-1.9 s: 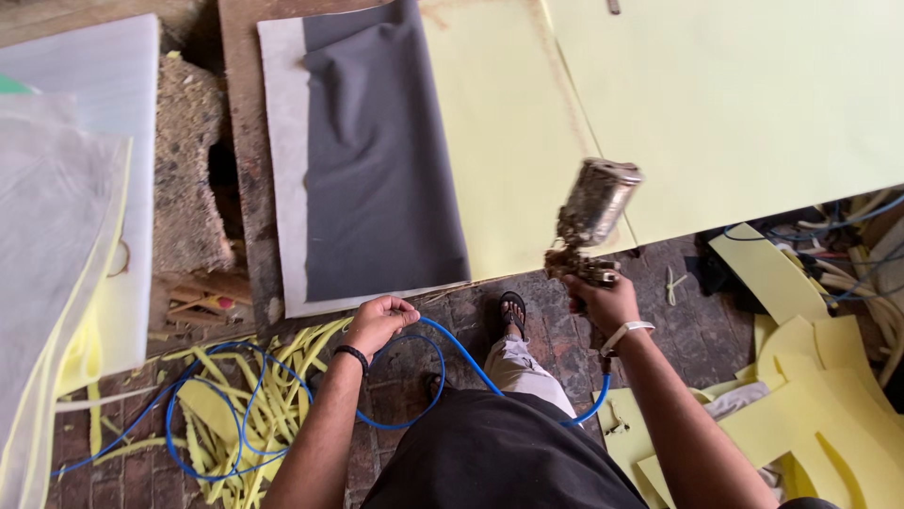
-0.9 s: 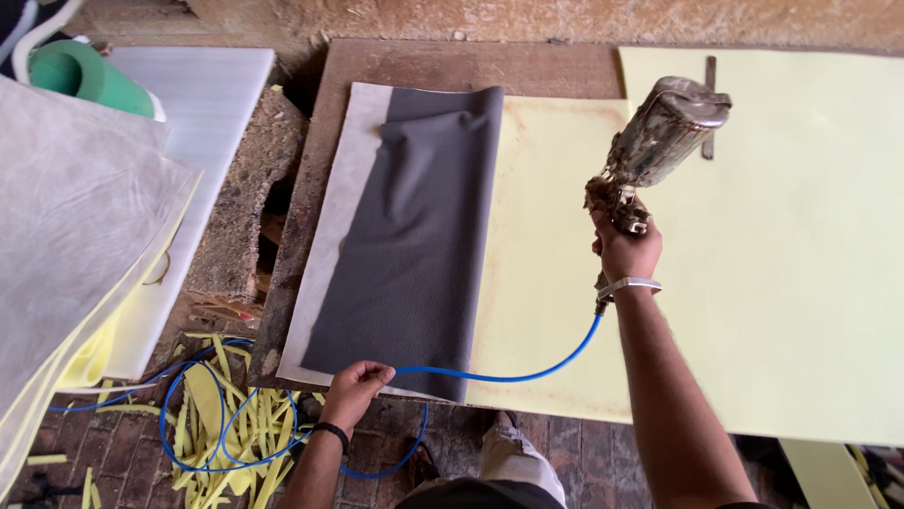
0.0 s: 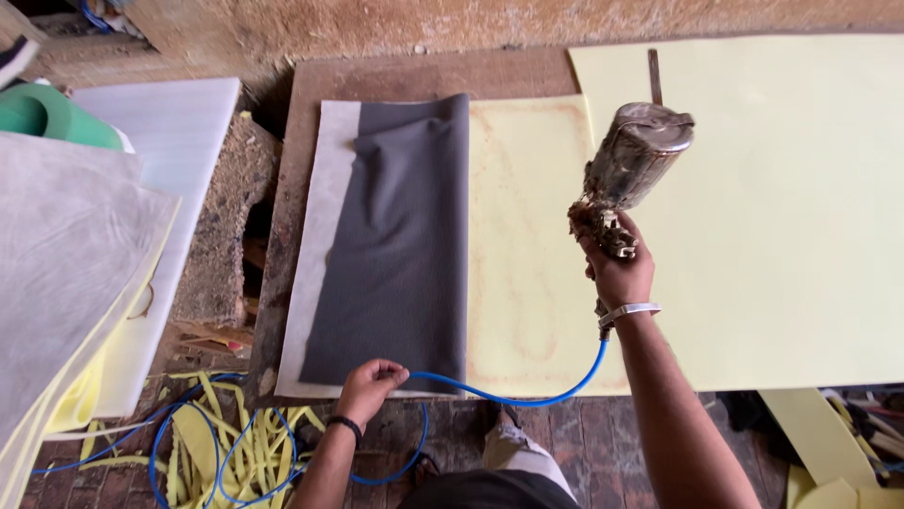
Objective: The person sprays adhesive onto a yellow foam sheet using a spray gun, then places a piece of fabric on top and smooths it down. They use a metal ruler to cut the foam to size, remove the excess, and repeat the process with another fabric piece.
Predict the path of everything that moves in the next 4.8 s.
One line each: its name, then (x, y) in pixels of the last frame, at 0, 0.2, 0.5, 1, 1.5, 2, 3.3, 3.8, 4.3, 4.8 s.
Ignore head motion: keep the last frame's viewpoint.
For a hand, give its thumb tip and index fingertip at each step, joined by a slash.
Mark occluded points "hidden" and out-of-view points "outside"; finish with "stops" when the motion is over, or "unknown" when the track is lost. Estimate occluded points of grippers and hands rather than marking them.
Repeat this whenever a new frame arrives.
metal spray gun: (621, 181) (653, 163) (654, 240) (660, 244) (663, 132) (658, 231) (615, 157) (576, 268) (451, 223) (230, 253)
blue air hose: (501, 400) (510, 381) (519, 429) (528, 431) (527, 351) (530, 415) (529, 386) (539, 469) (384, 417) (268, 448)
left hand: (406, 373)/(403, 371) (404, 372)/(401, 374) (435, 362)/(429, 358) (447, 351)/(441, 345) (430, 352)/(427, 357) (456, 345)/(449, 340) (426, 381)/(420, 379) (446, 389)/(438, 379) (377, 372)/(377, 336) (246, 330)/(225, 307)
right hand: (584, 240)/(613, 213) (605, 215)/(636, 195) (620, 290)/(635, 273) (626, 300)/(637, 284) (623, 178)/(638, 164) (628, 279)/(640, 262) (590, 213)/(599, 194) (572, 321)/(577, 317) (404, 288)/(435, 252) (289, 338)/(313, 305)

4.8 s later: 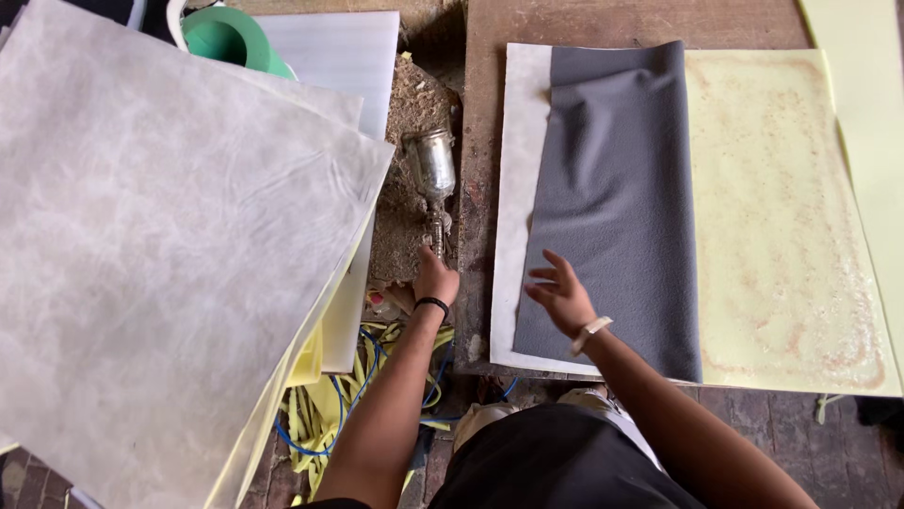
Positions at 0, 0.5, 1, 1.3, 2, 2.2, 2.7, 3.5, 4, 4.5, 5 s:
metal spray gun: (435, 184) (436, 180) (446, 168) stops
blue air hose: (435, 389) (424, 388) (378, 343) (378, 343) (378, 343) (378, 343) (378, 343) (378, 343) (378, 343) hidden hidden
grey fabric sheet with dark backing: (605, 209) (605, 209) (605, 209) (605, 209) (604, 195) (652, 195) (647, 199) (586, 197) (579, 215) stops
left hand: (446, 270)/(422, 242) (439, 264)/(425, 238) (534, 302)/(521, 286) (552, 297)/(546, 295) (641, 310)/(637, 283) (660, 319)/(658, 276) (767, 298)/(755, 258) outside (781, 285)/(781, 244) (788, 215)/(766, 197) (860, 189)/(870, 159)
right hand: (527, 286)/(542, 252) (590, 271)/(561, 253) (554, 299)/(585, 277) (538, 324)/(574, 268) (763, 314)/(784, 279) (872, 322)/outside outside outside (794, 321)/(808, 278) (843, 263)/(877, 233) (815, 233)/(846, 208)

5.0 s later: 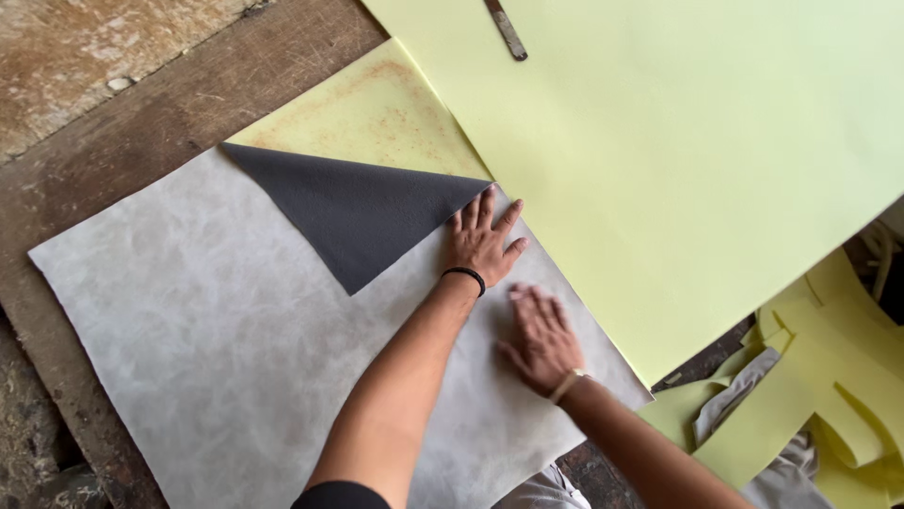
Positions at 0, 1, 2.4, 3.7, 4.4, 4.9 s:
grey fabric sheet with dark backing: (332, 346) (332, 346) (332, 346) (332, 346) (332, 346) (373, 303)
left hand: (525, 239)/(519, 198) (391, 140)/(378, 115) (295, 126)/(272, 99) (489, 336)/(463, 287) (474, 508)/(430, 478) outside
right hand: (498, 341)/(515, 289) (362, 239)/(365, 192) (318, 153)/(315, 111) (515, 364)/(551, 311) (593, 456)/(609, 395) (591, 394)/(620, 339)

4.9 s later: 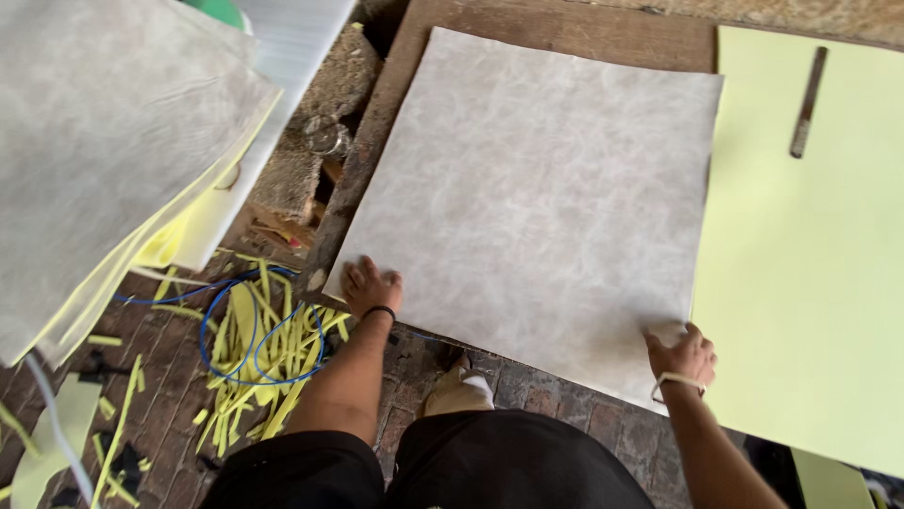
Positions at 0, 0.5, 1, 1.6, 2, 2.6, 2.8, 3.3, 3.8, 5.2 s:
grey fabric sheet with dark backing: (537, 205) (523, 221) (490, 207) (488, 176) stops
metal ruler blade: (809, 102) (809, 102) (809, 102) (809, 102) (809, 102) (712, 200) (679, 246) (660, 257) (656, 304) (783, 358)
left hand: (394, 270)/(361, 252) (372, 220)/(357, 235) (338, 213)/(312, 193) (590, 251)/(582, 203) (614, 260)/(605, 195) (621, 256)/(616, 190) (631, 263)/(641, 218) (644, 272)/(651, 237) (638, 332)/(644, 274) (629, 353)/(645, 305)
right hand: (644, 337)/(696, 326) (656, 331)/(672, 333) (628, 306)/(655, 306) (696, 248)/(712, 240) (748, 168)/(780, 166) (681, 253)/(690, 244) (666, 313)/(672, 296) (655, 322)/(655, 309) (651, 369)/(654, 350) (711, 421)/(732, 412)

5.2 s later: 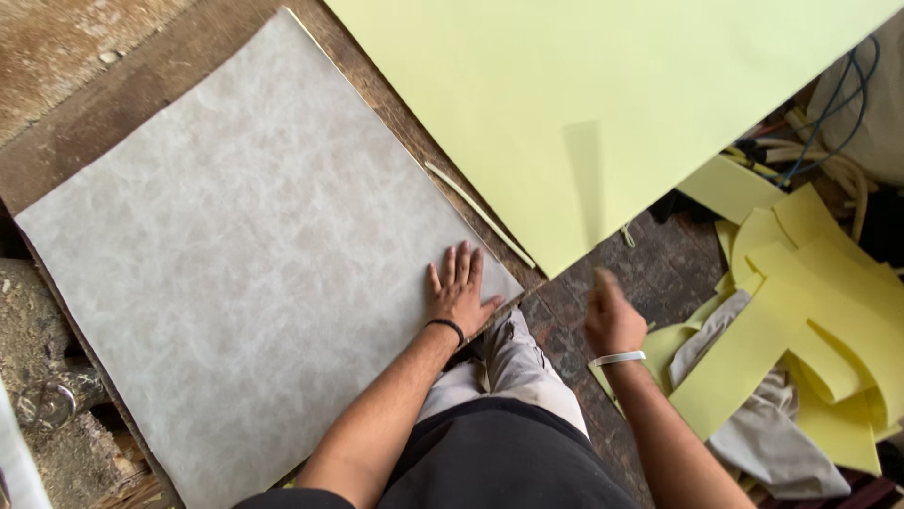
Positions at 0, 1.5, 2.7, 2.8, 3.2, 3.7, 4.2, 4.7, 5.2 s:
grey fabric sheet with dark backing: (261, 262) (261, 262) (261, 262) (261, 262) (261, 262) (261, 262) (261, 262) (305, 256) (322, 264)
metal ruler blade: (588, 198) (358, 41) (290, 27) (290, 27) (302, 47) (373, 89) (354, 104) stops
thin yellow foam strip: (480, 212) (480, 212) (480, 212) (480, 212) (480, 212) (480, 212) (480, 212) (480, 212) (390, 175)
left hand: (500, 297)/(475, 248) (401, 194)/(363, 172) (317, 68)/(298, 47) (316, 69)/(298, 47) (315, 71)/(297, 50) (346, 136)/(321, 113) (340, 375)/(307, 384) (292, 449)/(298, 482) (202, 480)/(216, 456)
right hand: (592, 292)/(598, 269) (424, 128)/(418, 105) (365, 110)/(357, 88) (363, 107)/(354, 87) (377, 130)/(364, 108) (431, 167)/(427, 139) (448, 204)/(453, 167) (450, 248)/(455, 236) (448, 267)/(432, 249)

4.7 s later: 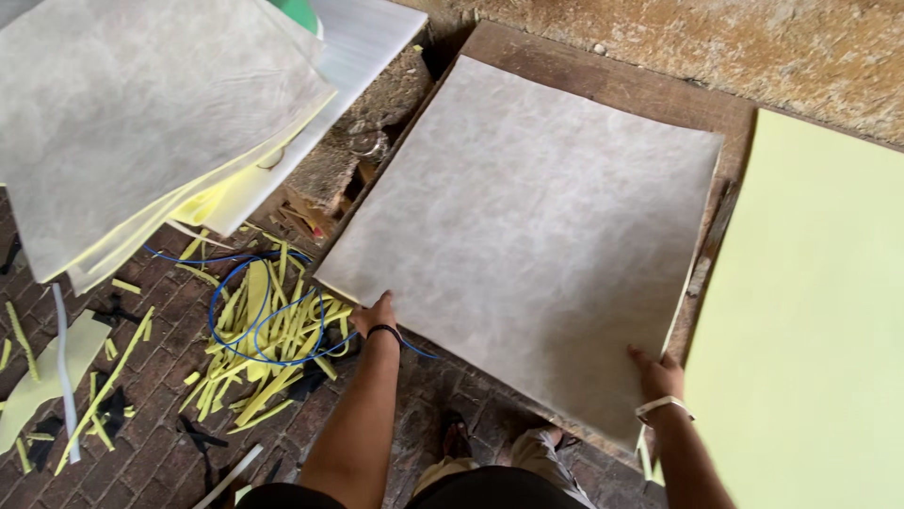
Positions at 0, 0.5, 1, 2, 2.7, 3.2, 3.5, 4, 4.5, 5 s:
grey fabric sheet with dark backing: (530, 233) (539, 249) (491, 161) (252, 117) (252, 105) (252, 105) (252, 105) (252, 105) hidden hidden
small yellow foam sheet: hidden (627, 248) (277, 297) (130, 184) (99, 193) hidden hidden hidden hidden hidden
metal ruler blade: (712, 240) (712, 240) (712, 240) (712, 240) (712, 240) (712, 240) (712, 240) (712, 240) (712, 240) (655, 167)
thin yellow foam strip: (644, 455) (679, 330) (743, 101) (368, 192) (382, 248) (522, 291) (569, 342) (625, 404) outside hidden
left hand: (389, 293)/(359, 309) (401, 241)/(407, 242) (250, 123)/(283, 118) (158, 207)/(166, 206) (301, 183)/(310, 171) (423, 271)/(437, 272) (510, 348)/(529, 334) (618, 424)/(636, 409) (637, 263)/(643, 252) (624, 230)/(623, 219)
right hand: (633, 344)/(638, 343) (633, 348)/(639, 329) (650, 118)/(667, 101) (303, 136)/(306, 133) (312, 167)/(311, 166) (504, 285)/(497, 282) (536, 368)/(536, 362) (636, 420)/(628, 406) outside (753, 403)/(754, 401)

